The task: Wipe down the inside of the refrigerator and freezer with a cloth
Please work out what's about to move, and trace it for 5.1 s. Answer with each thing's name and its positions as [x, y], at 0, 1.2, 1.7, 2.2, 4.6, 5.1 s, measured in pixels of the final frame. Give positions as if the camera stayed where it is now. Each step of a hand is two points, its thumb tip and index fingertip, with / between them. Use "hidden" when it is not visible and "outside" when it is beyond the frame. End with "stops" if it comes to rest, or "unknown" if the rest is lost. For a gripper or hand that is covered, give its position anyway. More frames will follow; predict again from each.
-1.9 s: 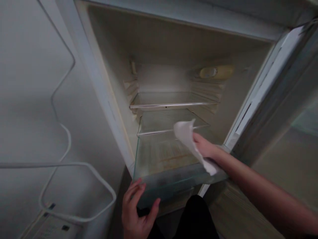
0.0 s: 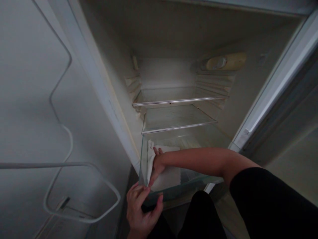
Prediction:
white cloth: [163, 169] [164, 169] [170, 168] [203, 156] [169, 187] [157, 177]
left hand: [157, 192]/[150, 190] [158, 195]/[151, 194] [158, 195]/[152, 192] [158, 197]/[152, 195] [157, 200]/[151, 195] [156, 201]/[148, 196]
right hand: [152, 190]/[145, 159] [162, 188]/[149, 167] [177, 185]/[162, 173] [197, 173]/[194, 148] [164, 196]/[169, 198] [147, 163]/[147, 168]

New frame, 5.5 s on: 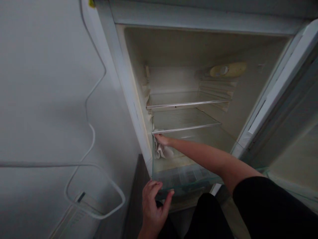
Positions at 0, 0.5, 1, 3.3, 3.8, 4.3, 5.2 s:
white cloth: [163, 150] [179, 176] [249, 190] hidden [183, 137] [190, 142] [201, 152]
clear green crisper drawer: [190, 165] [191, 162] [190, 164] [184, 130] stops
left hand: [167, 191]/[161, 186] [167, 191]/[160, 195] [202, 206]/[206, 202] [155, 159]/[142, 155] stops
right hand: [153, 133]/[151, 138] [180, 181]/[189, 186] [241, 188]/[240, 175] unknown

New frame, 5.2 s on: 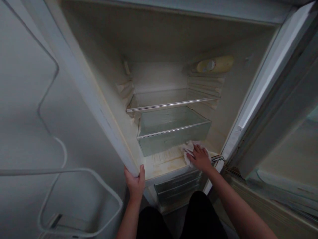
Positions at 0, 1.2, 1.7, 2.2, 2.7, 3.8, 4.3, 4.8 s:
white cloth: [193, 153] [165, 162] [159, 166] [180, 156] [195, 157] [202, 151] [259, 137] hidden
refrigerator door with shelves: [288, 139] [288, 139] [288, 139] [288, 139] [288, 139] [288, 139] outside hidden
right hand: [188, 155]/[189, 149] [155, 173]/[162, 162] [148, 183]/[153, 167] [174, 162]/[180, 149] [186, 162]/[190, 154] [196, 158]/[198, 149] unknown

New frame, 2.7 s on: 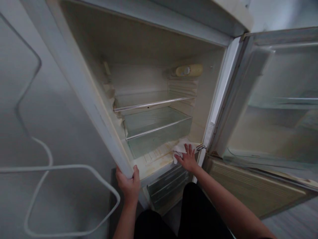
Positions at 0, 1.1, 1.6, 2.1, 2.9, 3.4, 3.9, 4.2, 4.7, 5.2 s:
white cloth: [183, 150] [188, 144] [225, 122] outside [275, 81] [273, 91] [263, 95] [257, 98] [296, 105] [258, 104]
refrigerator door with shelves: [273, 113] [273, 113] [269, 107] [273, 110] [284, 112] [287, 114] [284, 110] stops
right hand: [175, 156]/[178, 149] [184, 150]/[184, 143] unknown

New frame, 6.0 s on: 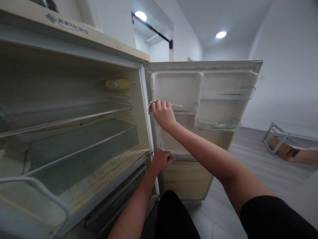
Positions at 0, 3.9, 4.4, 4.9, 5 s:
white cloth: [161, 106] hidden [224, 64] [211, 99] [213, 100]
refrigerator door with shelves: [200, 112] [191, 112] stops

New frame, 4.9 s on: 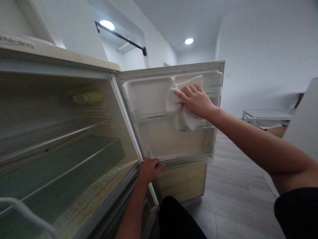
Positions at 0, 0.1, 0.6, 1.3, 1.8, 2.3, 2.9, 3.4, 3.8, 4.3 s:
white cloth: [186, 101] [187, 101] [189, 100] [179, 98] [207, 93] [187, 88] [177, 115] [181, 116] [200, 113] [184, 121]
right hand: [184, 101]/[175, 93] [187, 97]/[178, 88] [187, 99]/[180, 87] [177, 101]/[173, 89] [206, 98]/[205, 84] [185, 77]/[187, 84] [183, 121]/[172, 111] [181, 112]/[179, 112] [202, 109]/[200, 109] [184, 124]/[184, 125]

